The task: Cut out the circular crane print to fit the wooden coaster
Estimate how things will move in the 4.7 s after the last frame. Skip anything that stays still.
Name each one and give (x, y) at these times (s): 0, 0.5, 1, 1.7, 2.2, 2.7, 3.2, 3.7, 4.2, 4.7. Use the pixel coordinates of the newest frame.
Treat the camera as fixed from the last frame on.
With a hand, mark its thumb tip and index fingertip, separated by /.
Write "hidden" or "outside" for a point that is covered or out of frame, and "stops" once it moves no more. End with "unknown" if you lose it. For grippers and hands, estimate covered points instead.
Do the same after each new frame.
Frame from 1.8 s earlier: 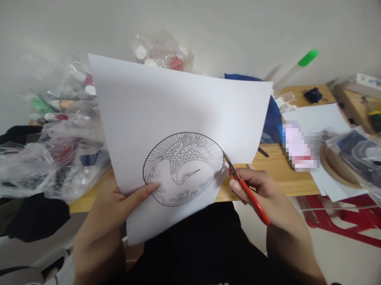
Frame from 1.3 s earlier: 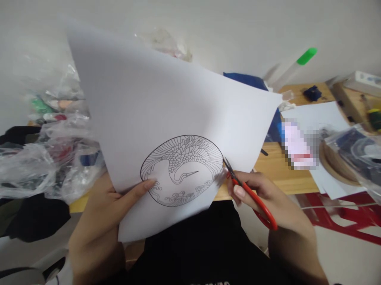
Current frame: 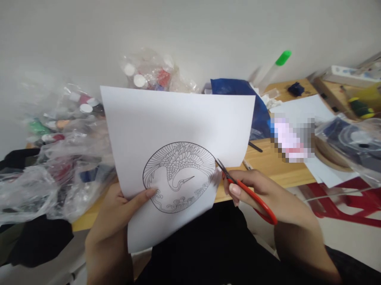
white paper sheet with circular crane print: (177, 158) (179, 159) (153, 159) (180, 151) (203, 147) (231, 142) (178, 150) (179, 148) (174, 151) (172, 150)
red-handled scissors: (243, 188) (230, 177) (215, 159) (234, 118) (277, 106) (355, 84) (216, 120) (220, 125) (214, 134) (217, 130)
left hand: (155, 187)/(153, 175) (156, 176)/(154, 169) (135, 170)/(137, 165) (152, 171)/(149, 158) (168, 169)/(172, 158) (158, 152)/(165, 143) (145, 129)/(140, 121) (154, 136)/(153, 135) (152, 136)/(151, 135) (150, 135)/(148, 134)
right hand: (224, 187)/(240, 197) (216, 176)/(229, 191) (198, 160)/(214, 167) (202, 123)/(224, 126) unknown

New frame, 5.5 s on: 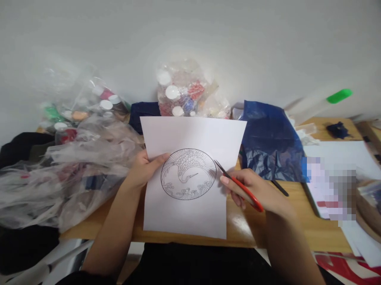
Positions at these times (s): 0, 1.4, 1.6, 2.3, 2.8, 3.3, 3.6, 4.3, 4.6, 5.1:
white paper sheet with circular crane print: (189, 173) (195, 168) (192, 165) (193, 170) stops
left hand: (169, 153)/(168, 148) (176, 166)/(173, 152) (172, 160)/(170, 150) (175, 162)/(174, 152) stops
right hand: (218, 182)/(233, 196) (223, 175)/(234, 193) (224, 181)/(238, 194) (225, 187)/(245, 200) (224, 181)/(241, 196) (226, 181)/(238, 196) (227, 183)/(240, 193) (227, 182)/(243, 192) stops

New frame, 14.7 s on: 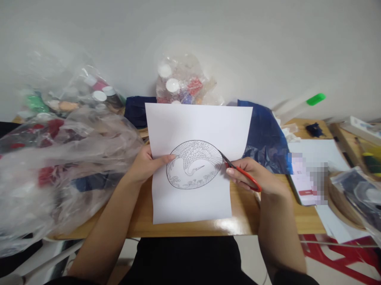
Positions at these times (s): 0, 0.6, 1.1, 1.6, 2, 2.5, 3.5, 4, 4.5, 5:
white paper sheet with circular crane print: (194, 162) (194, 163) (194, 163) (194, 163) (194, 162) (194, 163) (196, 167) (200, 164) (232, 165) (211, 167)
red-handled scissors: (238, 169) (238, 170) (237, 170) (238, 170) (237, 169) (237, 170) (260, 154) (264, 151) (310, 149) (273, 147)
left hand: (176, 156)/(173, 147) (177, 158)/(174, 147) (176, 158)/(174, 148) (176, 158)/(174, 148) (176, 155)/(173, 150) (177, 158)/(173, 145) (177, 156)/(175, 146) (167, 145)/(177, 147) (147, 129)/(178, 136) (182, 160)/(181, 161)
right hand: (225, 170)/(243, 183) (225, 170)/(243, 183) (225, 170)/(242, 182) (224, 171)/(243, 182) (224, 170)/(244, 182) (223, 170)/(240, 183) (239, 152)/(242, 154) (244, 147)/(248, 150) (288, 149)/(287, 154) (256, 140)/(256, 145)

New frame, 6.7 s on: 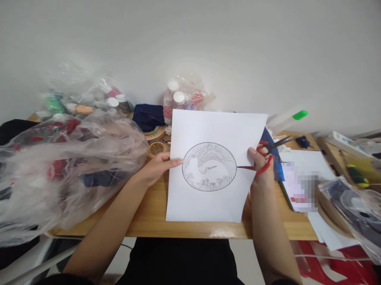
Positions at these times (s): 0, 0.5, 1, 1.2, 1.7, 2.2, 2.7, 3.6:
white paper sheet with circular crane print: (211, 165) (204, 171) (200, 167) (198, 166) stops
red-handled scissors: (268, 152) (262, 155) (253, 155) (264, 152) (242, 175) stops
left hand: (185, 161)/(186, 161) (185, 160)/(184, 158) (184, 157)/(183, 156) stops
right hand: (249, 148)/(251, 149) (239, 153)/(245, 151) (237, 150)/(242, 148) (254, 145)/(251, 149) (227, 175)/(234, 186) (224, 175)/(234, 187) (223, 171)/(238, 186) (223, 172)/(237, 185)

